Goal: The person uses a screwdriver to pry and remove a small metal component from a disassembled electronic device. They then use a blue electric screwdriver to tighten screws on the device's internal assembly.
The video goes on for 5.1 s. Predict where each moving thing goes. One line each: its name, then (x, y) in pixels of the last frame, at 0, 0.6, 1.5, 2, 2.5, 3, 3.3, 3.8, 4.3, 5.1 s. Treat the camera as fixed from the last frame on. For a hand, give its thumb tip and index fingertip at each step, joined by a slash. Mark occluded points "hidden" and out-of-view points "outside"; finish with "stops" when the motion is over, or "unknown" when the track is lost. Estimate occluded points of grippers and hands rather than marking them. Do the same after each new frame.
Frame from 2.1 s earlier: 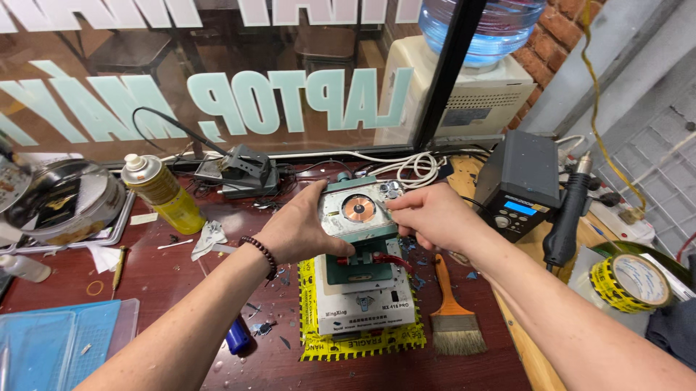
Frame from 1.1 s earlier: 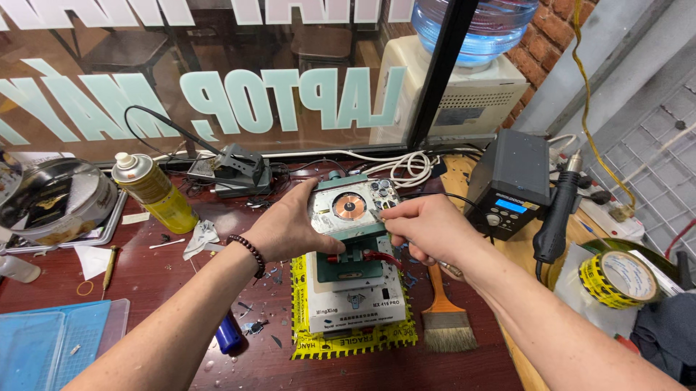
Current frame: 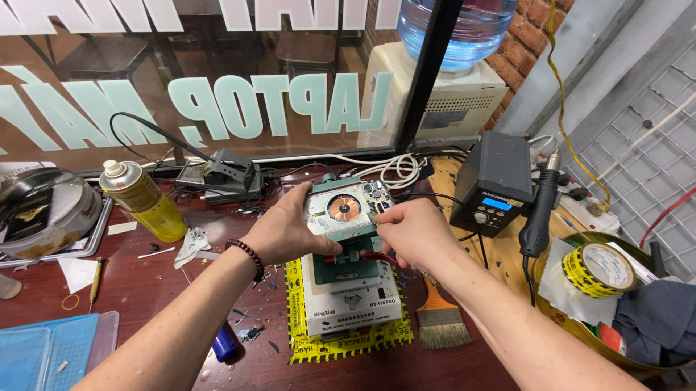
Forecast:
thin metal pry tool: (377, 220) (376, 224) (420, 238) (409, 275) (424, 215) (416, 238) (413, 255) (441, 240) (351, 236) (350, 250)
disassembled phone with copper coil: (347, 207) (346, 207) (348, 207) (347, 213) (344, 221) (354, 217) (361, 214) (344, 211) (352, 210) (368, 212)
green clamp fixture: (346, 234) (345, 234) (346, 233) (343, 238) (345, 237) (352, 233) (358, 231) (342, 226) (345, 226) (360, 227)
left hand: (337, 254)/(312, 184) (335, 255)/(305, 184) (341, 259)/(307, 178) (322, 256)/(314, 180) (309, 217)/(305, 189) (322, 211)/(330, 219) (330, 209)/(335, 216) (327, 208)/(321, 209) (321, 206)/(329, 210) (342, 210)/(347, 216)
right hand: (381, 231)/(374, 223) (387, 237)/(378, 230) (388, 252)/(409, 249) (391, 242)/(387, 248) (406, 211)/(403, 232) (396, 245)/(397, 249) (401, 257)/(410, 268) (432, 243)/(419, 255) (353, 247)/(345, 227) (360, 269)/(353, 245)

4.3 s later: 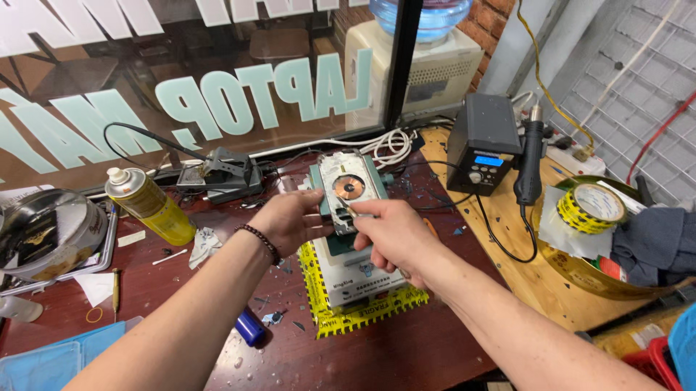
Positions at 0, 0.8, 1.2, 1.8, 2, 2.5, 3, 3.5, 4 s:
thin metal pry tool: (353, 213) (354, 226) (354, 224) (351, 219) (353, 220) (346, 203) (346, 199) (342, 180) (345, 183)
disassembled phone with copper coil: (350, 191) (365, 191) (365, 190) (364, 189) (365, 189) (362, 185) (360, 182) (363, 196) (365, 198)
green clamp fixture: (346, 207) (360, 207) (358, 206) (357, 205) (358, 206) (353, 206) (353, 208) (356, 212) (357, 214)
left hand: (319, 191)/(328, 194) (341, 192)/(346, 198) (338, 190)/(345, 198) (339, 191)/(348, 198) (338, 192)/(343, 198) (339, 194)/(344, 199) (341, 194)/(343, 202) stops
right hand: (357, 222)/(347, 206) (367, 242)/(357, 222) (361, 233)/(355, 222) (360, 228)/(355, 214) (357, 225)/(353, 214) (355, 211)/(346, 199) (353, 204)/(346, 192) (349, 187)/(342, 176) (351, 184)/(344, 180)

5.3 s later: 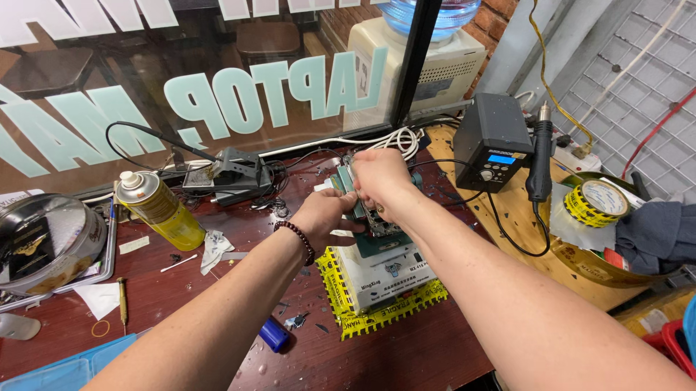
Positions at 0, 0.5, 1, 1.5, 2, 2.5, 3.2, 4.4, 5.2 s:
thin metal pry tool: (352, 168) (361, 185) (367, 187) (366, 187) (376, 219) (367, 197) (366, 198) (365, 200) (380, 236)
right hand: (358, 168)/(351, 161) (370, 190)/(360, 182) (374, 191)/(364, 186) (372, 190)/(361, 185) (381, 221)/(370, 215) (375, 205)/(363, 197) (375, 203)/(366, 194) (371, 202)/(360, 196) (388, 243)/(377, 236)

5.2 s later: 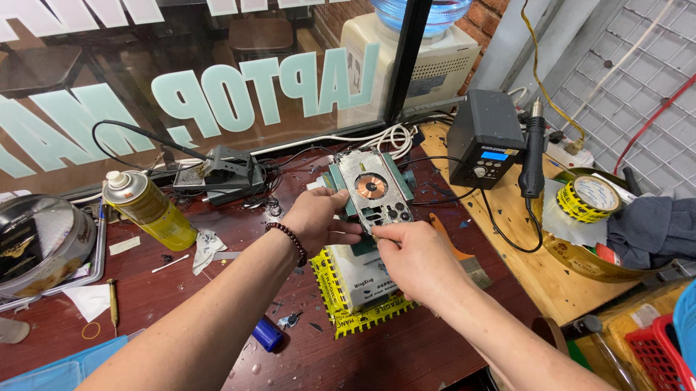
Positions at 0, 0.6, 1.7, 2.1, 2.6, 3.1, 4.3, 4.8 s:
thin metal pry tool: (372, 234) (362, 219) (388, 262) (401, 260) (405, 269) (404, 273) (398, 263) (366, 229)
left hand: (346, 192)/(348, 199) (342, 190)/(347, 196) (339, 201)/(349, 215) (273, 185)/(291, 209) (341, 187)/(324, 180) (347, 197)/(338, 182) stops
right hand: (381, 241)/(370, 233) (369, 221)/(358, 218) (354, 223)/(352, 242) (370, 232)/(360, 218) (383, 234)/(366, 219) (381, 241)/(367, 228) (377, 236)/(365, 230) (374, 232)/(362, 228)

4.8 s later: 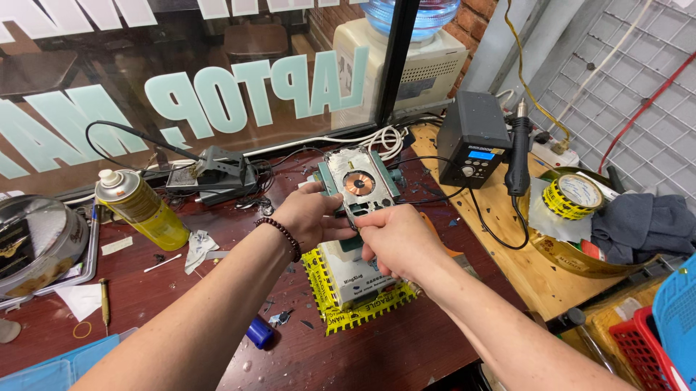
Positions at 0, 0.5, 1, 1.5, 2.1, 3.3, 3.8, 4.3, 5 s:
thin metal pry tool: (357, 227) (392, 259) (390, 256) (387, 250) (385, 243) (357, 216) (358, 221) (390, 241) (388, 238)
left hand: (341, 197)/(331, 186) (341, 195)/(330, 184) (343, 196)/(337, 186) (340, 198)/(328, 186) (342, 197)/(327, 185) (340, 197)/(330, 185) (340, 197)/(327, 185) (340, 196)/(338, 199) (340, 198)/(343, 197)
right hand: (364, 230)/(353, 226) (365, 230)/(355, 224) (367, 228)/(355, 221) (366, 225)/(355, 218) (366, 224)/(355, 217) (367, 225)/(355, 218) (361, 224)/(350, 221) (362, 216)/(352, 214) (364, 214)/(354, 210)

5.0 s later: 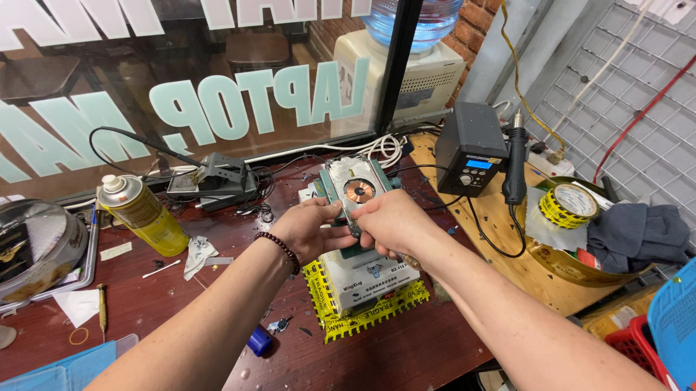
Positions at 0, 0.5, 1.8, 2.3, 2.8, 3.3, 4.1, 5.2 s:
thin metal pry tool: (387, 245) (391, 243) (345, 195) (379, 210) (342, 182) (343, 182) (340, 178) (401, 216)
left hand: (340, 205)/(342, 204) (339, 203)/(341, 207) (344, 208)/(344, 220) (347, 210)/(347, 223) stops
right hand: (364, 222)/(354, 217) (362, 222)/(353, 219) (354, 199)/(343, 194) (353, 195)/(345, 193) (352, 183)/(343, 182) (350, 184)/(340, 181) (352, 183)/(340, 178) (367, 203)/(358, 199)

